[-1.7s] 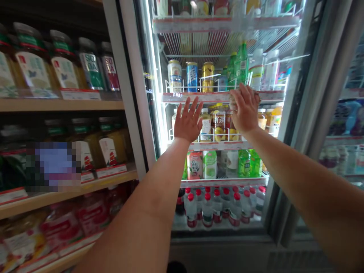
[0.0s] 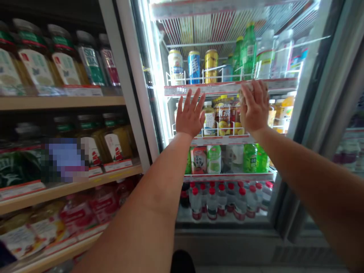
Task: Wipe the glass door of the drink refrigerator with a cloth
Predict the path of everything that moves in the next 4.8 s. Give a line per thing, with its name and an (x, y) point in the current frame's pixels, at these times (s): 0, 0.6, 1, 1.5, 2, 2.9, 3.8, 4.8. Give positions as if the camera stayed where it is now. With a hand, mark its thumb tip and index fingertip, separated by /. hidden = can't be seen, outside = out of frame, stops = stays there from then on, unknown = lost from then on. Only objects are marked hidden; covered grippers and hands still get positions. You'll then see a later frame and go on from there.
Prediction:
patterned beige cloth: (248, 97) (247, 87) (252, 92) (238, 106) (239, 111) (240, 116) (240, 123) (239, 132)
right hand: (242, 100)/(239, 85) (242, 91)/(244, 74) (247, 95)/(249, 76) (232, 111)/(227, 96) (232, 119)/(228, 101) (235, 123)/(233, 106) (236, 130)/(233, 115) (230, 140)/(227, 127)

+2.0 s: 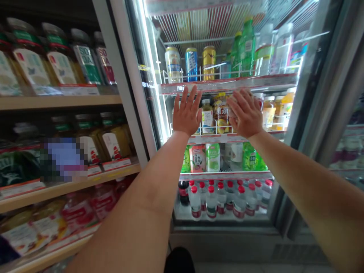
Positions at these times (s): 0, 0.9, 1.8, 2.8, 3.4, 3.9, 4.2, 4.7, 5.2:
patterned beige cloth: (236, 108) (238, 113) (238, 120) (236, 130) (237, 129) (235, 129) (230, 151) (231, 122) (233, 102)
right hand: (230, 117)/(225, 99) (233, 121)/(231, 104) (233, 128)/(230, 112) (228, 138)/(224, 124) (230, 136)/(225, 123) (230, 137)/(227, 123) (228, 154)/(219, 145) (228, 128)/(221, 113) (230, 111)/(225, 92)

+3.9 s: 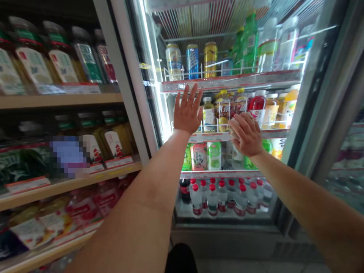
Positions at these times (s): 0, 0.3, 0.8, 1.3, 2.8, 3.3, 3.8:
patterned beige cloth: (237, 127) (232, 149) (233, 120) (235, 100) (260, 116) (270, 115) (282, 127)
right hand: (231, 135)/(228, 121) (229, 152)/(220, 143) (230, 126)/(222, 111) (231, 109)/(227, 89) (256, 122)/(260, 103) (265, 120)/(271, 101) (275, 132)/(284, 116)

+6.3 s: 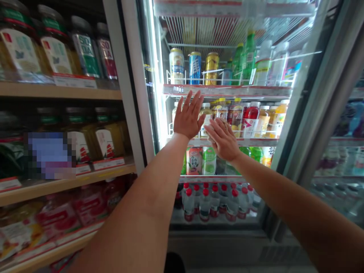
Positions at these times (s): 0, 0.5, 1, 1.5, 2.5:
patterned beige cloth: (216, 135) (208, 118) (216, 113) (222, 114) (210, 116)
left hand: (204, 114)/(205, 96) (206, 117)/(204, 100) (206, 115)/(207, 102) (203, 117)/(210, 106) (204, 121)/(211, 110)
right hand: (211, 138)/(204, 126) (209, 121)/(206, 101) (228, 124)/(228, 105) (242, 123)/(243, 105) (244, 124)/(243, 106)

